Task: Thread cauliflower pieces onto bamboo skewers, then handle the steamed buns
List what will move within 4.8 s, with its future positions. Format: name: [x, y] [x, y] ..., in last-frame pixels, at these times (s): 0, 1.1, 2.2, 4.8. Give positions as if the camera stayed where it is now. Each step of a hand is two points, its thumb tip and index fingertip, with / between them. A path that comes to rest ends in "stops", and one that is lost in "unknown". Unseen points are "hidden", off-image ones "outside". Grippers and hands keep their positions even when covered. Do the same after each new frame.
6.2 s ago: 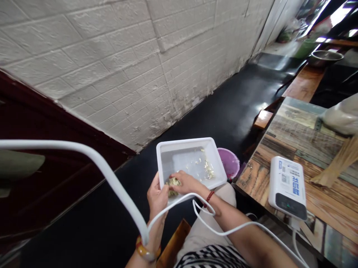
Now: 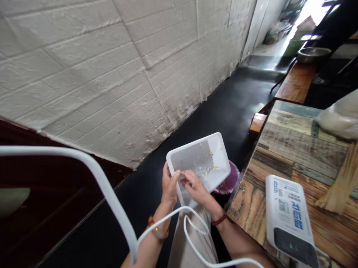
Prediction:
white plastic tray: [199, 166] [202, 175] [211, 161] [199, 153]
cauliflower scraps: [208, 168] [216, 173] hidden [220, 170]
left hand: [179, 170]/[171, 160] [183, 172]/[176, 160] [194, 173]/[182, 154] [190, 164]/[177, 151]
right hand: [185, 182]/[178, 173] [221, 162]/[215, 156] [219, 162]/[218, 159] unknown

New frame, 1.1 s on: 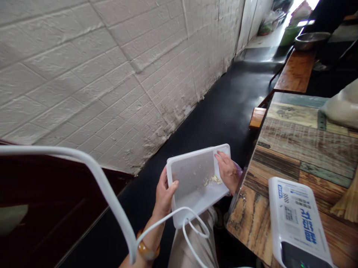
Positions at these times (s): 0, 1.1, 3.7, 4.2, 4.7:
white plastic tray: [199, 182] [207, 167] [195, 158] [219, 147] [295, 110]
left hand: [177, 181]/[171, 168] [189, 182]/[176, 161] [186, 171]/[171, 158] unknown

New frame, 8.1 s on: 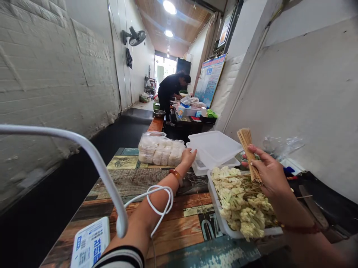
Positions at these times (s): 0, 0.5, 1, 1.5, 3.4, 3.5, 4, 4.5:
white plastic tray: hidden [211, 149] [206, 156] [212, 158] stops
bundle of bamboo skewers: [249, 154] [242, 154] [220, 156] [206, 159] stops
plastic bag of steamed buns: [161, 150] [161, 150] [161, 150] [161, 150] [160, 156] [161, 156] [169, 180] [170, 211]
right hand: [248, 160]/[249, 147] [241, 160]/[242, 148] [218, 154]/[217, 150] unknown

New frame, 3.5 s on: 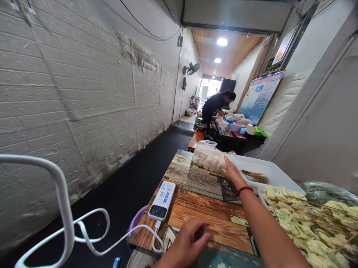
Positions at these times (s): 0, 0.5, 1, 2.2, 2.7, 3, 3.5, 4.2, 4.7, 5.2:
plastic bag of steamed buns: [212, 158] [220, 179] [222, 203] [215, 188] [215, 188] [215, 188] [215, 188] [215, 188] [215, 188] [223, 199]
white tissue: hidden hidden hidden hidden hidden outside outside outside outside [244, 245]
left hand: [206, 235]/[209, 228] [204, 210]/[205, 202] [216, 203]/[212, 184] outside/[312, 258] outside outside outside outside outside/[285, 245] [224, 218]/[220, 178]
right hand: [220, 163]/[221, 157] [218, 204]/[215, 209] [249, 267]/[237, 249] outside outside outside outside outside outside outside/[236, 243]

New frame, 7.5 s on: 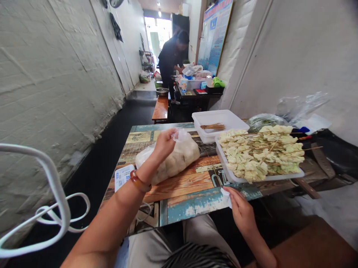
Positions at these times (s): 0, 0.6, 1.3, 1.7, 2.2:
white tissue: [227, 196] [234, 197] [224, 190] [224, 192] [198, 175]
single bamboo skewer: [214, 170] [212, 173] [223, 121] hidden hidden
left hand: [181, 135]/[179, 142] [207, 177]/[208, 179] [213, 131]/[214, 134] [213, 141]/[215, 126] [187, 170]/[186, 142]
right hand: [232, 197]/[224, 190] [226, 192]/[222, 188] [219, 186]/[214, 188] [219, 187]/[215, 184] [196, 172]/[198, 157]

